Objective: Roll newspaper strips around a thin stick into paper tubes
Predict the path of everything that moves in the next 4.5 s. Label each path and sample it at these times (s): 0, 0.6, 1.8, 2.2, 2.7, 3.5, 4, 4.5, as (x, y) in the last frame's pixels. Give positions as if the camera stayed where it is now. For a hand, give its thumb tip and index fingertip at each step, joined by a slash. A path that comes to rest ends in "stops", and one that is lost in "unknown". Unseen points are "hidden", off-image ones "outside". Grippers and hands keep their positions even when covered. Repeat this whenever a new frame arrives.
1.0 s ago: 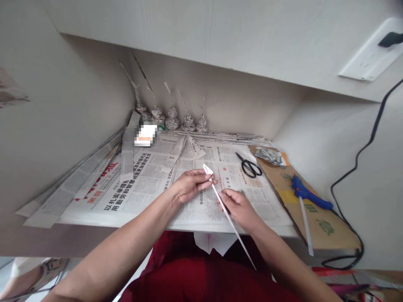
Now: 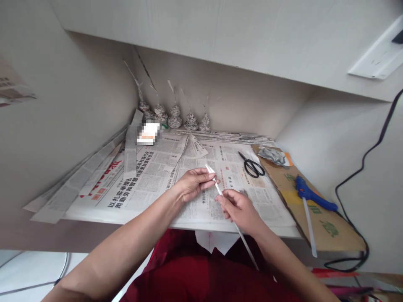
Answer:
rolled newspaper tube: (234, 220) (234, 219) (235, 217) (236, 216) (230, 213) (232, 214) (233, 212) (235, 210)
left hand: (213, 177)/(214, 174) (214, 178)/(214, 174) (215, 179)/(220, 172) (213, 172)/(215, 174) (214, 173)/(216, 175) (221, 183)/(223, 186) (221, 184)/(221, 186) (218, 177)/(220, 177)
right hand: (221, 196)/(220, 203) (225, 193)/(229, 207) (228, 194)/(226, 206) (226, 193)/(222, 204) (223, 194)/(218, 205) (225, 192)/(220, 201) (225, 193)/(219, 202) (238, 203)/(233, 216)

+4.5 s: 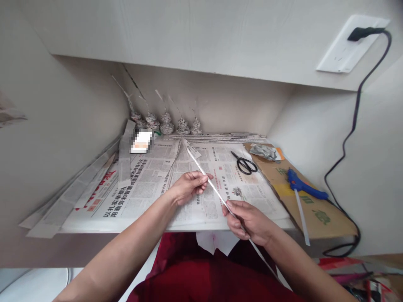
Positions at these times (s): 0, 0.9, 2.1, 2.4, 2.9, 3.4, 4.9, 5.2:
rolled newspaper tube: (227, 207) (227, 195) (218, 200) (215, 196) (216, 198) (218, 201) hidden hidden
left hand: (208, 178)/(212, 177) (201, 170)/(205, 169) (210, 181)/(210, 181) (208, 176)/(209, 177) (209, 177)/(209, 178) (207, 178)/(207, 178) (195, 165)/(198, 172) (189, 162)/(190, 171)
right hand: (229, 200)/(226, 213) (252, 224)/(251, 235) (221, 206)/(220, 216) (215, 199)/(214, 210) (213, 196)/(212, 203) (215, 199)/(216, 208) (216, 151)/(216, 155) (219, 152)/(219, 160)

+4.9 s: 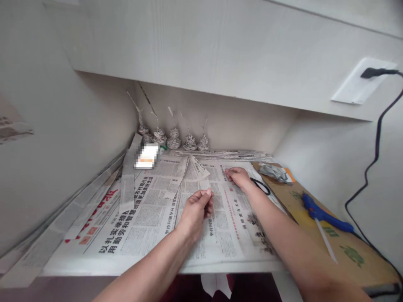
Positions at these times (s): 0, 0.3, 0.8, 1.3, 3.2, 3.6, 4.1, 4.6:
long newspaper strip: (177, 195) (177, 195) (173, 203) (171, 212) (189, 225) (193, 225) (197, 228) (204, 227)
left hand: (211, 190)/(212, 198) (203, 185)/(204, 196) (199, 165)/(192, 159) (212, 164)/(204, 163) (164, 299)/outside (212, 186)/(207, 183) (217, 182)/(216, 174) (222, 185)/(219, 185)
right hand: (225, 171)/(225, 175) (231, 173)/(230, 181) (231, 175)/(228, 181) (230, 174)/(225, 183) (222, 189)/(220, 191) (219, 195)/(217, 196) (217, 196)/(217, 199) (234, 172)/(228, 181)

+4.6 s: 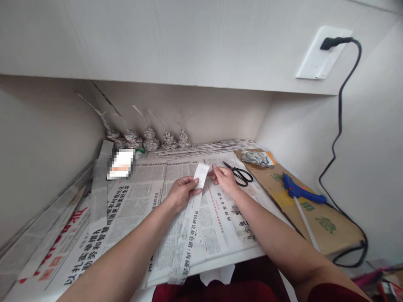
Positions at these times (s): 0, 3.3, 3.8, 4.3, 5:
long newspaper strip: (189, 226) (178, 260) (175, 263) (182, 244) (191, 222)
crumpled grey cloth: (256, 159) (241, 183) (235, 178) (202, 174) (197, 173)
left hand: (201, 181)/(199, 181) (191, 206)/(190, 206) (187, 201)/(192, 199) unknown
right hand: (214, 165)/(210, 175) (250, 170)/(253, 178) (239, 170)/(239, 174) (199, 170)/(199, 168) (198, 168)/(194, 167)

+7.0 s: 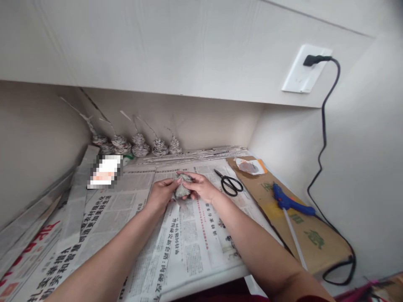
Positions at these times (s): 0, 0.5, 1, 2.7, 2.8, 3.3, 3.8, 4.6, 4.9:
crumpled grey cloth: (183, 185) (187, 180) (188, 181) hidden hidden (250, 165) stops
left hand: (182, 179)/(181, 186) (184, 179)/(186, 187) (188, 186)/(189, 191) (190, 185)/(193, 187) (190, 186)/(193, 186) (186, 182)/(186, 175) (186, 183)/(186, 180) (186, 182)/(187, 184) (186, 183)/(188, 184)
right hand: (183, 183)/(178, 173) (189, 175)/(187, 171) (185, 177)/(184, 171) unknown

